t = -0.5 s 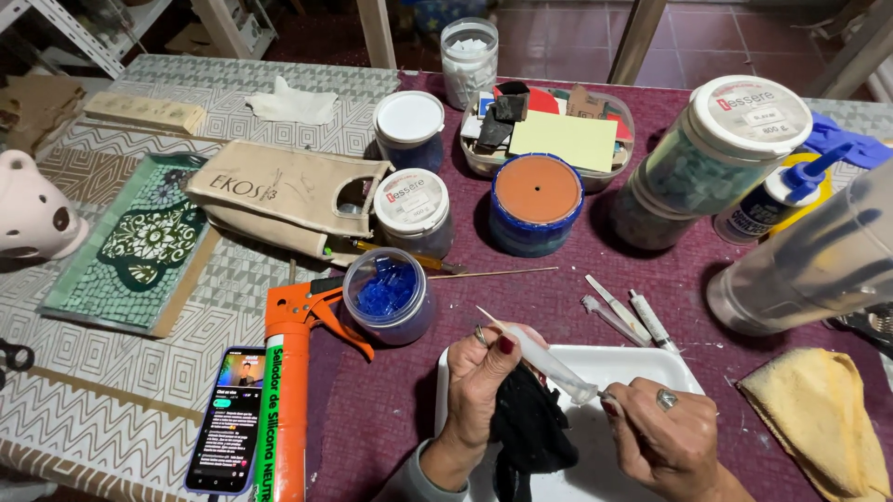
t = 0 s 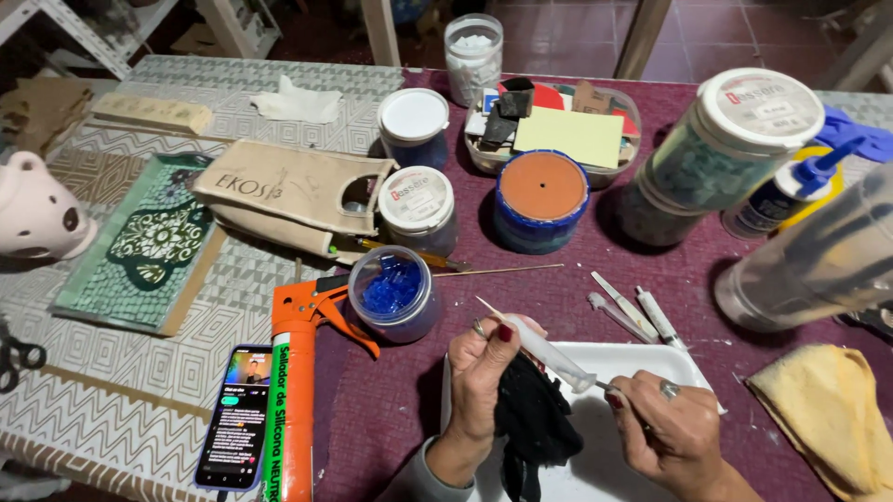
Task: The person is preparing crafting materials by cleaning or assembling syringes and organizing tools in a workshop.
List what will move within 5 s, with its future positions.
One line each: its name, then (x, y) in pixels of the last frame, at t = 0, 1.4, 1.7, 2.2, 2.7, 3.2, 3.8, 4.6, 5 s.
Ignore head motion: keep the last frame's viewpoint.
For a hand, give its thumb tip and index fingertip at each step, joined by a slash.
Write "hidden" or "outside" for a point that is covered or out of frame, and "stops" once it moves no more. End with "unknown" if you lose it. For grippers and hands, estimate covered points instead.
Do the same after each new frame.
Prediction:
translucent syringe barrel: (546, 354) (538, 349) (543, 348) (523, 332) (519, 335) (570, 386) (611, 458) (604, 428) (603, 429)
black cloth: (532, 418) (513, 419) (514, 418) (508, 406) (509, 398) (540, 448) (563, 492) (557, 485) (556, 486)
metal tweezers: (607, 388) (593, 392) (592, 393) (613, 375) (640, 338) (670, 358) (653, 357) (640, 349) (637, 351)
left hand: (511, 329)/(539, 339) (506, 309)/(537, 339) (515, 312)/(543, 337) (494, 303)/(521, 315) (488, 310)/(507, 319) (578, 388)/(566, 381) (621, 451)/(590, 459) (618, 427)/(574, 441) (618, 429)/(584, 440)
right hand: (616, 397)/(606, 394) (615, 403)/(606, 400) (613, 404)/(602, 403) (628, 391)/(619, 392) (659, 361)/(664, 332) (642, 387)/(644, 371) (625, 393)/(615, 392) (617, 381)/(608, 380) (614, 383)/(606, 385)

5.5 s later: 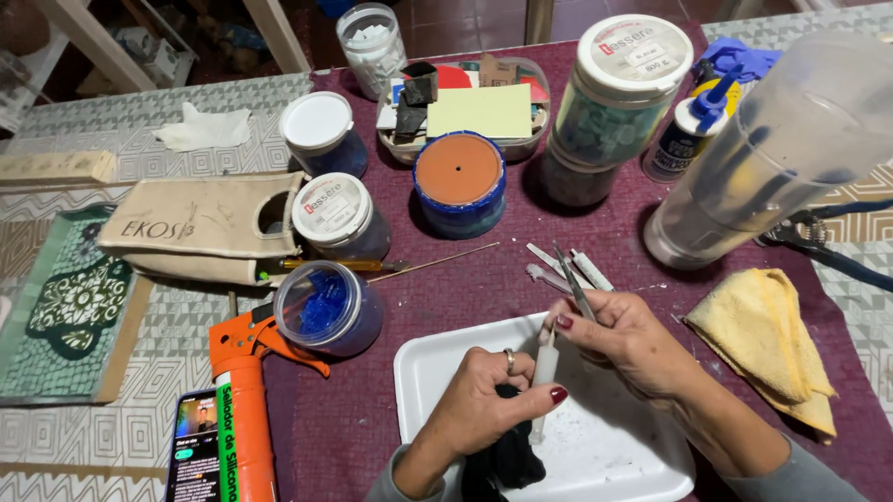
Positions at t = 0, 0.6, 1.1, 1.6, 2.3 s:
translucent syringe barrel: (543, 383) (548, 390) (546, 386) (458, 374) (513, 404)
black cloth: (505, 460) (510, 464) (509, 463) (455, 441) (468, 437)
metal tweezers: (576, 290) (573, 294) (569, 295) (517, 346) hidden
left hand: (553, 398)/(537, 411) (560, 401)/(537, 412) (554, 399)/(543, 404) (464, 372)/(465, 387) (513, 399)/(513, 424)
right hand: (563, 326)/(552, 325) (563, 327)/(562, 332) (560, 327)/(564, 336) (547, 369)/(543, 361) (544, 375)/(519, 372)

